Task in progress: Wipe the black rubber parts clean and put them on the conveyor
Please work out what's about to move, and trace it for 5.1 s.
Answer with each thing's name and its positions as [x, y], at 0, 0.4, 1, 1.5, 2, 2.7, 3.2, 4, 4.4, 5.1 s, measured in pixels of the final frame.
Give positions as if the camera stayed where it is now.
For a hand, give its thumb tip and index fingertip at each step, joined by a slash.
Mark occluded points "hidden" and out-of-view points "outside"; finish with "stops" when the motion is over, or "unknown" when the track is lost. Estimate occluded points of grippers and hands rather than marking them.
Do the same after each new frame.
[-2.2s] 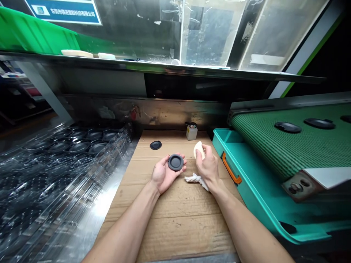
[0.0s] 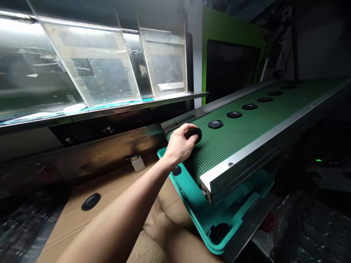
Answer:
black round rubber cap: [194, 135] [103, 224] [83, 238] [88, 239] [100, 232] [98, 234] [104, 234] [104, 230] [93, 232] [87, 242]
white half-round sponge pad: hidden [135, 192] [101, 227] [104, 219] [119, 202] [112, 230] [111, 225] [115, 220] [123, 211] [129, 206]
left hand: [196, 138]/[196, 132] [114, 219]/[115, 208] [89, 225]/[105, 215] [92, 223]/[110, 211] [96, 222]/[109, 215] [101, 221]/[112, 217] [103, 220]/[113, 214] [103, 220]/[112, 214] [89, 225]/[103, 216] [102, 243]/[82, 216]
right hand: [133, 204]/[133, 200] [136, 196]/[137, 189] [101, 230]/[107, 211] [104, 224]/[112, 204] [116, 206]/[122, 193] [115, 223]/[114, 222] [111, 222]/[111, 216] [112, 222]/[114, 211] [124, 207]/[127, 197] [129, 205]/[132, 196]

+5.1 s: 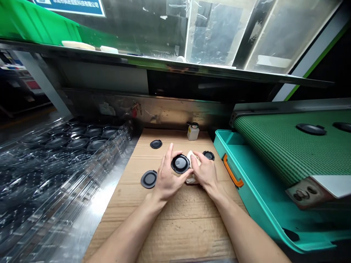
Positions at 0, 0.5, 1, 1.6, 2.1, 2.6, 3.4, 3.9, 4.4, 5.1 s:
black round rubber cap: [180, 163] [178, 162] [178, 162] [154, 140] [157, 142] stops
black round rubber cap: [208, 156] [208, 156] [208, 156] [208, 156] [208, 156] [211, 150] [175, 157] [173, 166] [172, 165] [175, 161]
white half-round sponge pad: [191, 158] [184, 157] [202, 153] [200, 158] [206, 156] [203, 155] [196, 153] [177, 158] [178, 162] [198, 157]
left hand: [187, 170]/[172, 145] [175, 156]/[182, 154] [173, 155]/[181, 156] [158, 142]/[153, 135] [159, 139]/[156, 136] [218, 160]/[217, 151] [173, 156]/[174, 149] [173, 154]/[179, 150] [174, 154]/[181, 152] [168, 155]/[176, 153]
right hand: [193, 156]/[193, 152] [184, 161]/[184, 152] [200, 152]/[200, 147] [195, 157]/[194, 153] [196, 156]/[194, 155] [193, 160]/[192, 158] [193, 154]/[190, 148] [181, 158]/[184, 149] [182, 159]/[182, 152] [199, 157]/[205, 151]

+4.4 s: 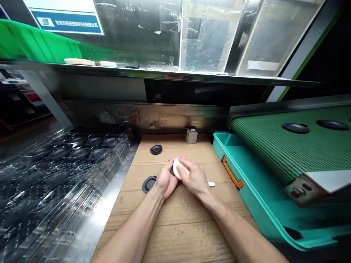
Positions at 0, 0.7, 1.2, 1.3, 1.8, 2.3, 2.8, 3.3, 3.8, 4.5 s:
black round rubber cap: [172, 170] [174, 166] [178, 169] [178, 169] [177, 171] [178, 169] [178, 166] [177, 173] [180, 168] [181, 169]
white half-round sponge pad: [177, 167] [196, 161] stops
small white cloth rag: [211, 184] [211, 184] [191, 176] [187, 172] [181, 168] [181, 164] [180, 174] [184, 171] [201, 160] [195, 162]
right hand: [182, 164]/[181, 156] [198, 161]/[203, 155] [190, 176]/[192, 178] [186, 171]/[185, 170] [178, 168]/[177, 168] [179, 167]/[176, 168] [179, 168]/[176, 171] [181, 165]/[178, 167] [198, 156]/[196, 156] [192, 160]/[192, 160]

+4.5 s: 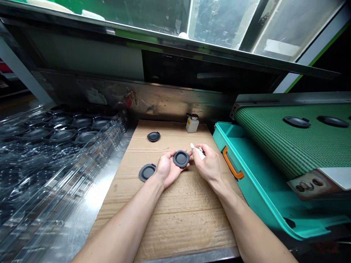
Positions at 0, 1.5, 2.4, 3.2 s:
small white cloth rag: [198, 152] [182, 160] [203, 151] [195, 159]
right hand: [195, 150]/[194, 150] [179, 160]/[177, 161] [201, 147]/[199, 150] [192, 153]/[192, 154]

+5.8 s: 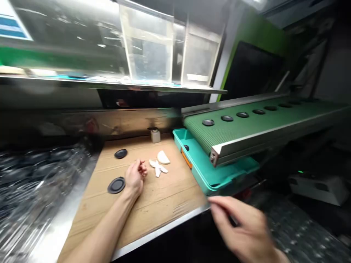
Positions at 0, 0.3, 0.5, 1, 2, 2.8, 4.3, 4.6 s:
black round rubber cap: [208, 123] [208, 123] [208, 123] [208, 123] [133, 161] [137, 164] [141, 170] [141, 169]
white half-round sponge pad: [163, 157] [163, 157] [163, 157] [163, 157] hidden [135, 168] [160, 159] [160, 159]
small white cloth rag: [158, 167] [149, 162] [142, 157] [144, 161] [149, 170] [149, 170] [151, 142] [150, 126]
left hand: [141, 159]/[146, 160] [135, 158]/[139, 159] [137, 159]/[140, 160] [203, 118]/[201, 113] [129, 156]/[137, 152] [132, 159]/[141, 154] [135, 160]/[143, 158] [136, 160]/[144, 159]
right hand: [219, 205]/[213, 196] [152, 167]/[151, 163] [146, 161]/[146, 159] [146, 167]/[144, 161] [151, 158]/[153, 158] [133, 167]/[132, 162] [155, 141]/[157, 144] [154, 127]/[154, 127]

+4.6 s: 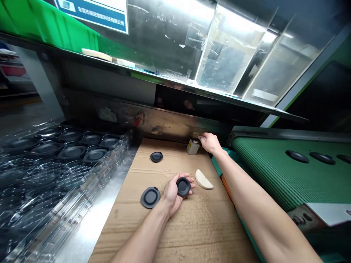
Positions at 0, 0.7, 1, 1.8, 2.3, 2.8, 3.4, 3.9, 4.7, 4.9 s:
black round rubber cap: [183, 186] [182, 184] [178, 181] [181, 183] [179, 183] [181, 183] [182, 181] [184, 181] [180, 181] [184, 182]
small white cloth rag: [200, 137] [194, 141] [188, 157] [186, 180] [183, 184] [183, 185] [210, 170] [187, 187] [184, 185] [190, 184]
left hand: [180, 173]/[188, 175] [179, 174]/[183, 172] [175, 171]/[183, 169] [180, 173]/[188, 172] stops
right hand: [201, 139]/[199, 139] [199, 140]/[196, 140] [193, 158]/[190, 155] [183, 182]/[181, 183] [183, 183]/[180, 184] [185, 185]/[183, 190] [210, 167]/[206, 167] [187, 187]/[185, 190] [185, 181]/[183, 182] [187, 183]/[184, 184]

